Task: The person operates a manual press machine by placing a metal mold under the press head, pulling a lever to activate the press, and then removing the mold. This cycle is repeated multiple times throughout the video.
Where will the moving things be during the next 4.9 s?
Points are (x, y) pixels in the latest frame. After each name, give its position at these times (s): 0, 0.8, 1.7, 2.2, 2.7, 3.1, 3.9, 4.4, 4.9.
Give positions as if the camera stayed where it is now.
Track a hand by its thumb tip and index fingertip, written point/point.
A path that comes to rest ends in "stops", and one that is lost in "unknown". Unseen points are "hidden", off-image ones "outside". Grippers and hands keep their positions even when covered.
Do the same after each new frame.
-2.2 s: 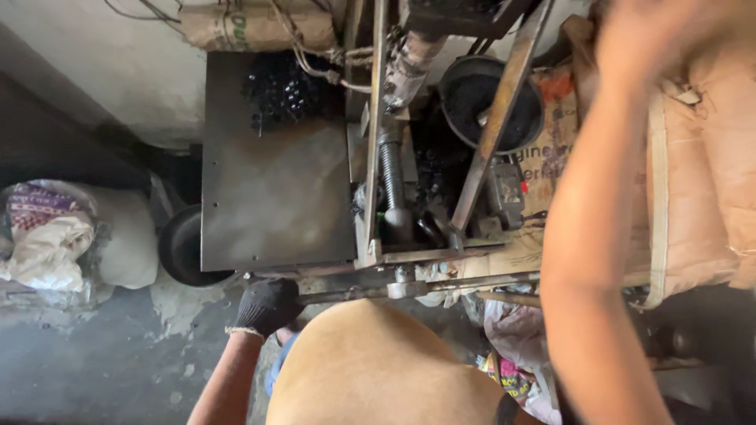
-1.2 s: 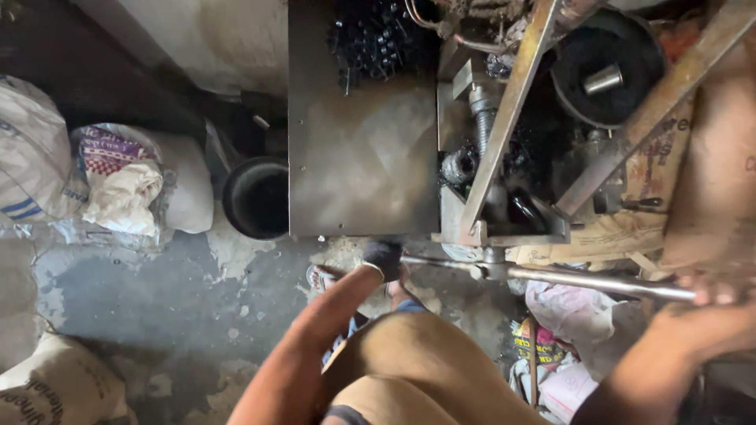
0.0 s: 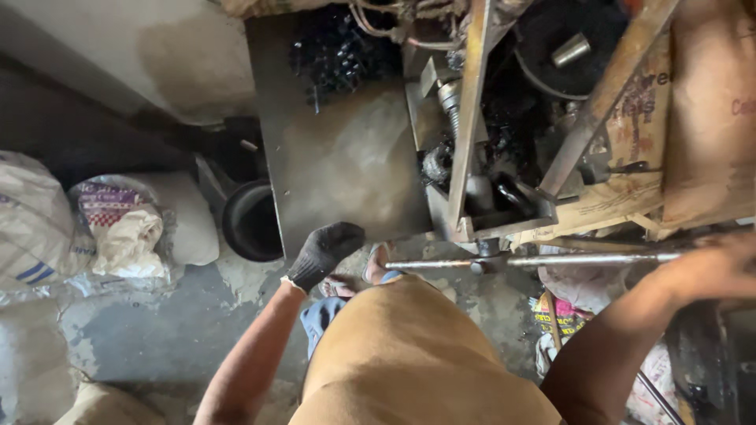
metal mold block with pins: hidden hidden (334, 197) (354, 188) (371, 189) (361, 199) (314, 218) stops
metal mold plate with round cavities: hidden hidden (350, 196) (368, 186) (387, 196) (381, 199) (359, 186) stops
black molded plastic piece: hidden hidden hidden hidden hidden hidden (337, 210) (360, 113) hidden
left hand: (358, 244)/(360, 234) (431, 74)/(401, 59) (353, 220)/(318, 170) (375, 195)/(356, 152) (384, 215)/(386, 157) (380, 217)/(381, 160) (334, 248)/(295, 188) stops
right hand: (741, 211)/(741, 212) (467, 81)/(465, 86) (496, 198)/(496, 201) (497, 192)/(500, 195) (500, 185)/(500, 188) (499, 189)/(499, 192) (333, 215)/(334, 212) (386, 117)/(381, 115) (390, 197)/(369, 158)

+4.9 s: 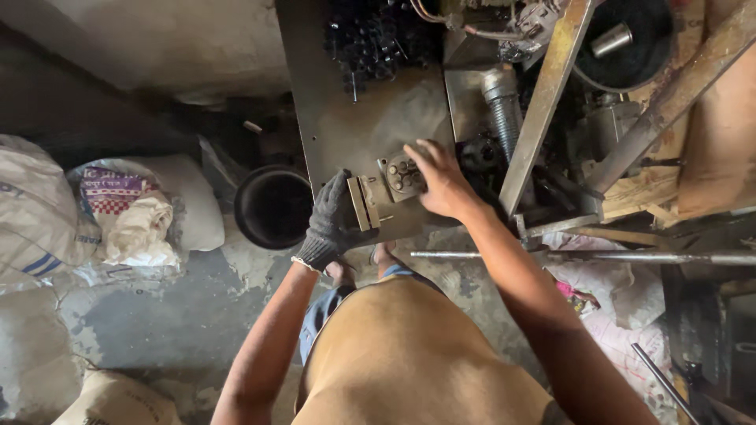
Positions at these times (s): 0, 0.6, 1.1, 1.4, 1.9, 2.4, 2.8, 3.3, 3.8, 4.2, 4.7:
long steel crank bar: (541, 256) (541, 256) (541, 256) (541, 256) (541, 256) (541, 256) (541, 256) (551, 252) (497, 248) (524, 245) (513, 260)
metal mold block with pins: (366, 202) (363, 204) (388, 193) (435, 112) (468, 59) (495, 60) (497, 61) (510, 63) stops
metal mold plate with round cavities: (403, 176) (392, 199) (396, 197) (443, 120) hidden hidden hidden hidden hidden hidden hidden
left hand: (375, 233)/(343, 173) (368, 230)/(343, 173) (397, 209)/(368, 184) (438, 140)/(416, 116) (457, 89)/(436, 57) (474, 80)/(465, 73) (483, 78)/(470, 69) (403, 184)/(398, 164) (378, 223)/(380, 208) (406, 234)/(410, 219) (429, 283)/(419, 267)
right hand: (428, 184)/(411, 145) (399, 228)/(375, 175) (453, 232)/(461, 199) (546, 188)/(558, 173) (540, 185)/(548, 177) (547, 187)/(552, 184) (551, 184)/(554, 183) (639, 261)/(644, 248) (451, 270)/(438, 257) (682, 264)/(663, 268) (711, 232)/(725, 223)

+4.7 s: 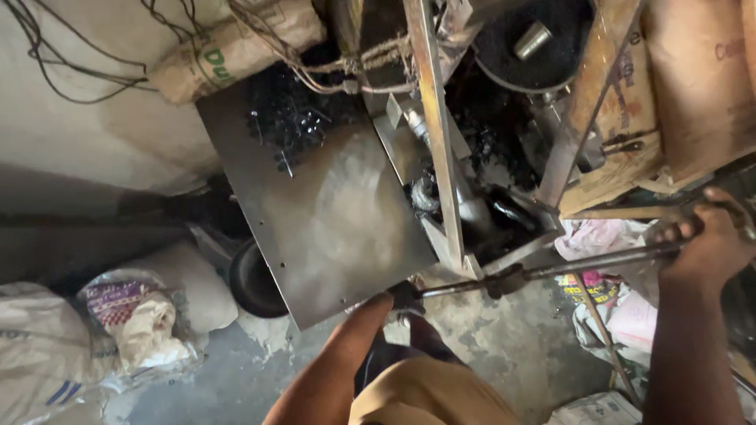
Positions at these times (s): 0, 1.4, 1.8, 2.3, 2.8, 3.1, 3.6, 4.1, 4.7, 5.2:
long steel crank bar: (506, 281) (484, 277) (461, 270) (464, 272) (476, 277) (478, 277) (481, 276) stops
black switch lever: (624, 148) (624, 148) (581, 125) (564, 110) (577, 112) (578, 114) (581, 111) (586, 112) (588, 115) (596, 113)
left hand: (431, 319)/(419, 303) (425, 303)/(421, 304) (419, 305)/(414, 306) (424, 307)/(416, 308) (440, 312)/(428, 316) stops
right hand: (697, 218)/(710, 205) (641, 188)/(640, 181) (585, 131)/(588, 112) (568, 109)/(564, 101) (574, 111)/(569, 100) (573, 111)/(569, 102) (575, 107)/(571, 99) (580, 107)/(575, 98) (581, 109)/(577, 100) (592, 100)/(582, 93)

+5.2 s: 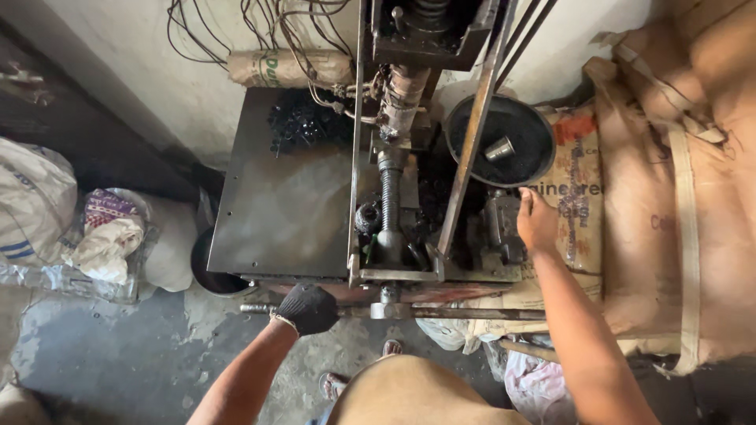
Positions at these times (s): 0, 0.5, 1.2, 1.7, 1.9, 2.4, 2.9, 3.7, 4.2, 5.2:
black switch lever: (527, 203) (533, 196) (537, 268) (530, 270) (531, 261) (535, 265) (540, 255) (546, 244) stops
left hand: (335, 313)/(326, 314) (334, 304)/(326, 307) (345, 308)/(346, 301) (325, 305)/(307, 306) (314, 303)/(304, 299) (309, 304)/(302, 302) stops
right hand: (526, 192)/(523, 186) (537, 189)/(532, 182) (531, 259)/(537, 239) (530, 253)/(538, 236) (532, 249)/(536, 232) (532, 253)/(535, 239) (542, 242)/(541, 227) outside (563, 70)/(568, 75) (506, 131)/(501, 132)

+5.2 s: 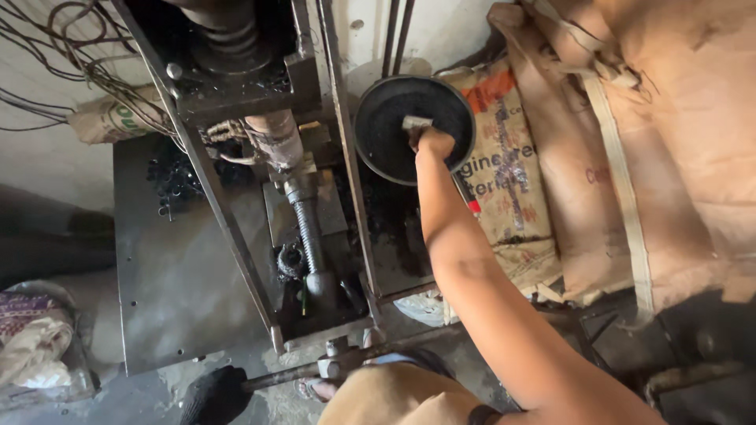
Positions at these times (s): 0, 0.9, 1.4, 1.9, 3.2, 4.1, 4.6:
long steel crank bar: (339, 365) (349, 355) (353, 351) (354, 354) (358, 348) stops
small steel cup: (417, 125) (416, 1) outside outside (437, 161) stops
black switch lever: (481, 271) (481, 271) (481, 271) (481, 271) (464, 207) (460, 210) (471, 208)
left hand: (251, 386)/(246, 386) (257, 385)/(251, 382) (258, 386)/(250, 379) (259, 389)/(252, 382) (265, 374)/(257, 375) (264, 384)/(259, 380) (263, 384)/(253, 377)
right hand: (425, 116)/(420, 120) (372, 21)/outside unknown

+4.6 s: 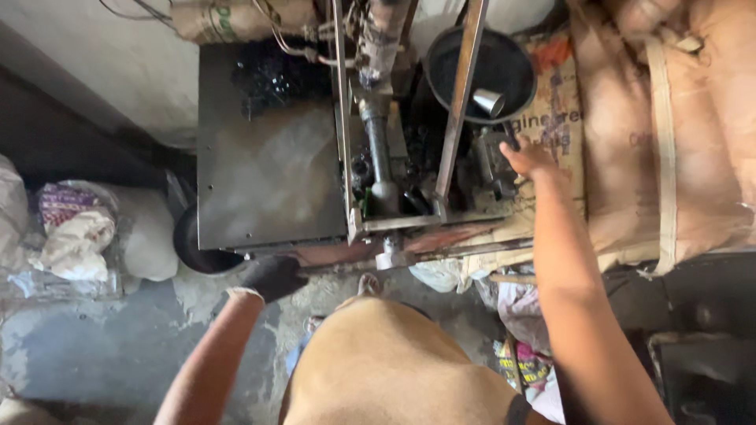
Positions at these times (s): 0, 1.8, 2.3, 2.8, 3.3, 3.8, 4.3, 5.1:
long steel crank bar: (395, 260) (407, 260) (427, 269) (441, 280) (425, 273) (438, 271) (402, 265) (395, 262)
black switch lever: (513, 142) hidden (531, 178) stops
left hand: (303, 278)/(291, 273) (299, 273)/(291, 270) (300, 280)/(291, 282) (334, 275)/(328, 276) (261, 241)/(265, 231) (264, 241)/(270, 234) (281, 216)/(287, 210) (349, 93)/(332, 80)
right hand: (505, 153)/(520, 142) outside (595, 214)/(572, 224) (651, 232)/(620, 235) (298, 294)/(302, 274) (539, 224)/(543, 224) (589, 196)/(562, 208) (404, 103)/(404, 106)

